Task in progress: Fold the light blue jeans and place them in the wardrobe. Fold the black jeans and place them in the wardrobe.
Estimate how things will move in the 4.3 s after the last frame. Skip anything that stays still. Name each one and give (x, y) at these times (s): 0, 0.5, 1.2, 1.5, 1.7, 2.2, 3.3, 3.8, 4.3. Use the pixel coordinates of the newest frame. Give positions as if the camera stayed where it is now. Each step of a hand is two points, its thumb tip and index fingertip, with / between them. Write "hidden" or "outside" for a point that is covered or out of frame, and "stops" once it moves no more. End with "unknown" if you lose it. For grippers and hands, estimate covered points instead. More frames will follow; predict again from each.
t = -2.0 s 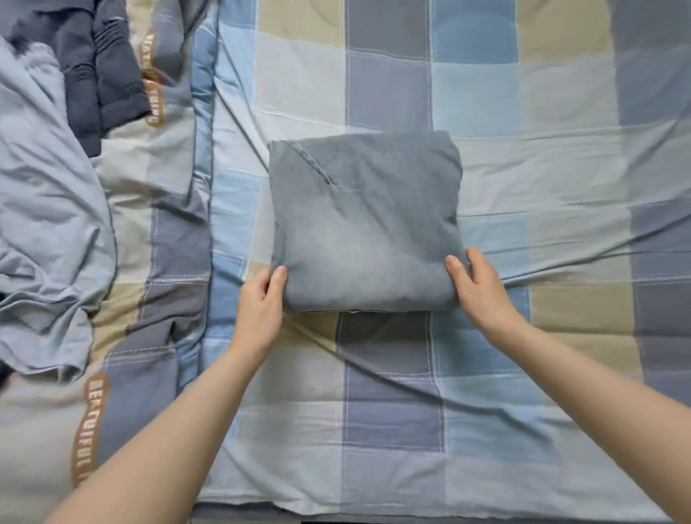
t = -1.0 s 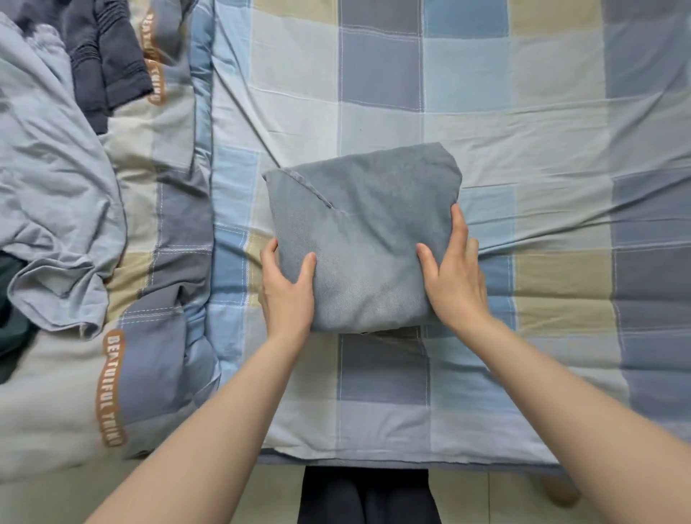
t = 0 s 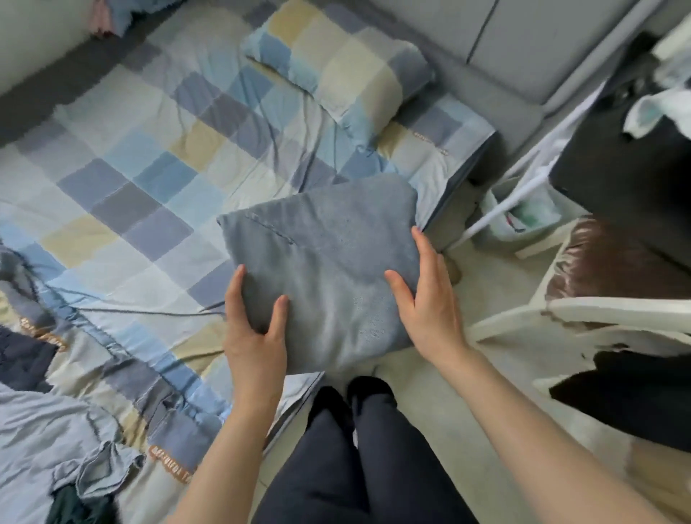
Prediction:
light blue jeans: (326, 270) outside outside outside outside outside outside outside outside
left hand: (284, 299)/(243, 268) (689, 481)/outside outside outside outside outside outside outside outside
right hand: (389, 270)/(417, 227) outside outside outside outside outside outside outside outside

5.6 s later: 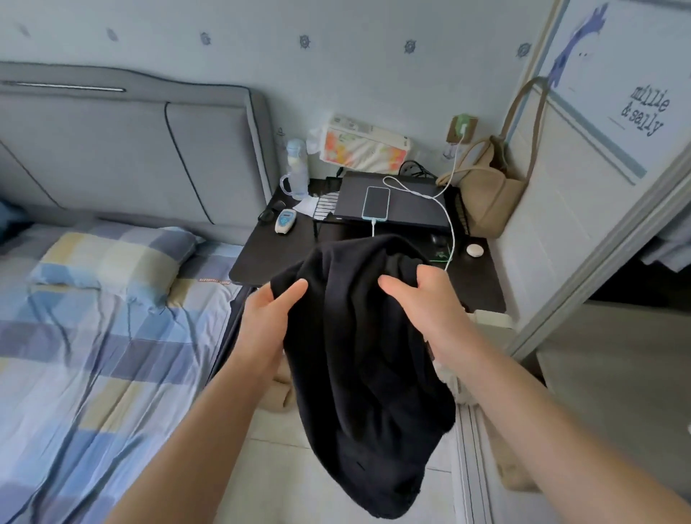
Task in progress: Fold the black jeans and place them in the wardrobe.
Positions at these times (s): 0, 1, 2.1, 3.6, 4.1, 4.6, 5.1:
black jeans: (365, 362) (95, 471) outside outside outside outside outside
left hand: (308, 283)/(316, 274) outside outside outside outside outside outside
right hand: (380, 277)/(400, 295) outside outside outside outside outside outside

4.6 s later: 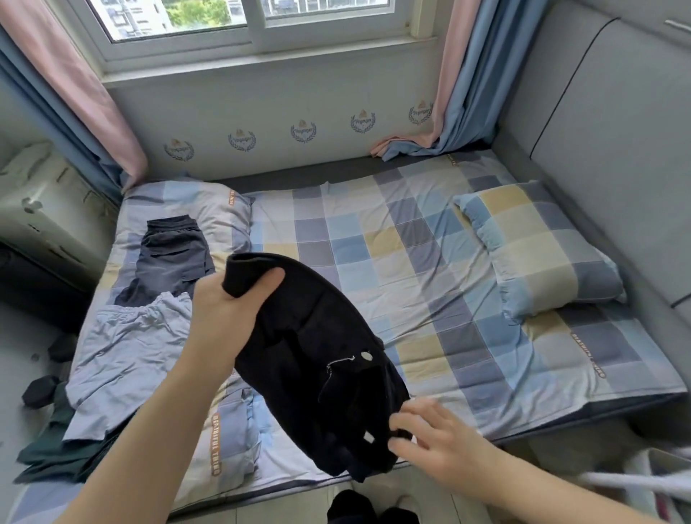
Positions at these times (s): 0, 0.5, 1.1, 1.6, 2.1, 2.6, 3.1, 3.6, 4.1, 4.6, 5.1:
black jeans: (318, 362) (292, 353) (297, 340) (331, 346) (410, 481) outside (414, 433) (353, 303) (333, 264) (343, 311) (353, 317)
left hand: (277, 267)/(275, 267) (210, 253)/(204, 246) (180, 285)/(179, 289) (196, 286)/(203, 289) (178, 435)/(221, 425) (40, 353)/(148, 412) (229, 325)/(231, 324) (219, 206)/(222, 208) (265, 191)/(244, 174) (346, 355)/(345, 337) (372, 356)/(376, 344)
right hand: (413, 425)/(401, 440) (416, 382)/(412, 391) (412, 272)/(421, 285) (443, 268)/(448, 270) (673, 397)/(640, 394) unknown

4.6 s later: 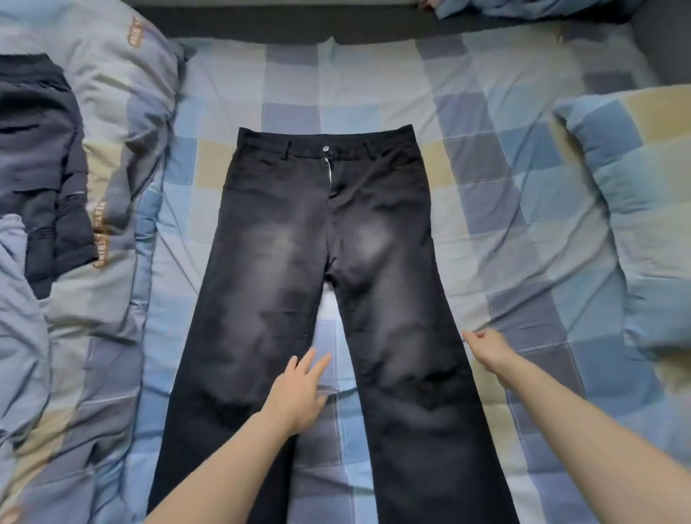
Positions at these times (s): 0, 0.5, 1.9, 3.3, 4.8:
black jeans: (329, 297) (346, 306) (280, 306) (266, 291) (277, 298)
left hand: (324, 390)/(326, 349) (372, 388)/(382, 362) (235, 323)/(245, 321) (201, 292)/(207, 307) (230, 272)/(227, 281)
right hand: (466, 333)/(479, 341) (492, 360)/(489, 368) (260, 197)/(263, 196) (331, 172)/(342, 176) (347, 279)/(346, 276)

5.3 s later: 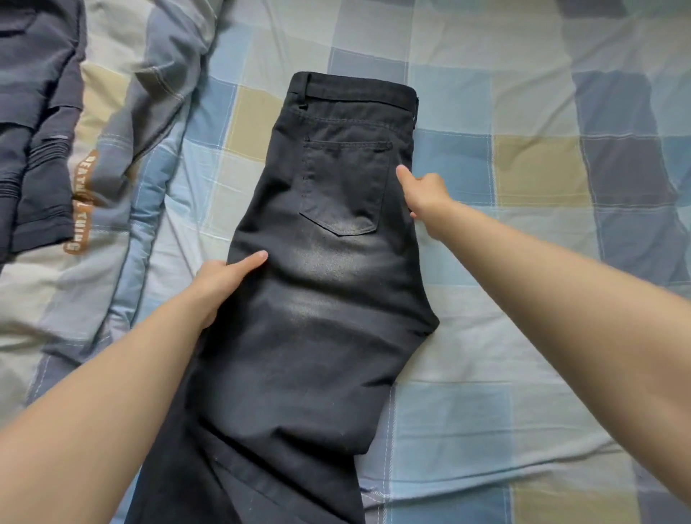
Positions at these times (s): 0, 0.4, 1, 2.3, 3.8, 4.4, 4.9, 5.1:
black jeans: (313, 319) (318, 305) (312, 328) outside outside outside outside outside
left hand: (267, 254)/(256, 273) (264, 231)/(265, 251) (266, 291)/(258, 290) outside outside outside outside outside
right hand: (398, 165)/(404, 188) (423, 156)/(418, 162) (405, 279)/(419, 290) outside outside outside outside outside

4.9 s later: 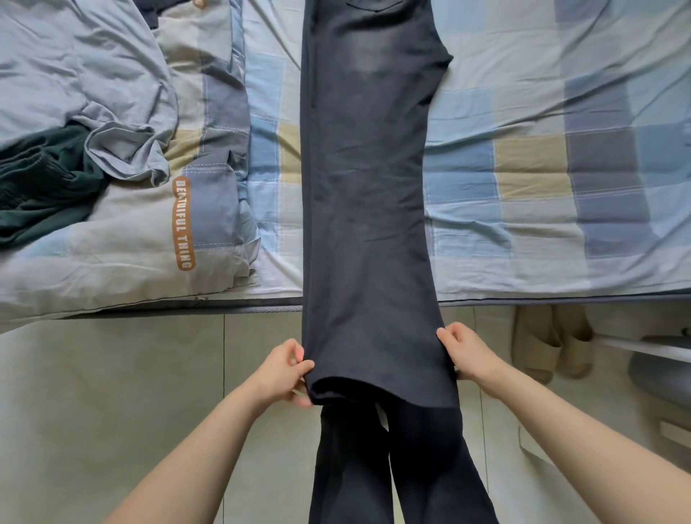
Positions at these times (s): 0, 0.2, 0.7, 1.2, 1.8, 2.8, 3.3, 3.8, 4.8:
black jeans: (367, 194) (367, 178) (375, 73) (373, 89) (368, 97) (384, 143) (403, 100) (378, 108) (376, 105)
left hand: (310, 364)/(299, 360) (305, 358)/(309, 328) (267, 76)/(279, 78) (336, 198)/(334, 191) (318, 222)/(308, 218) (325, 312)/(331, 283) (341, 217)/(334, 229) (333, 168)/(325, 167) (359, 110)/(350, 84)
right hand: (438, 329)/(442, 343) (443, 333)/(438, 311) (477, 104)/(469, 104) (407, 198)/(413, 204) (418, 208)/(420, 208) (442, 299)/(445, 268) (486, 234)/(485, 228) (429, 144)/(434, 153) (468, 159)/(467, 169)

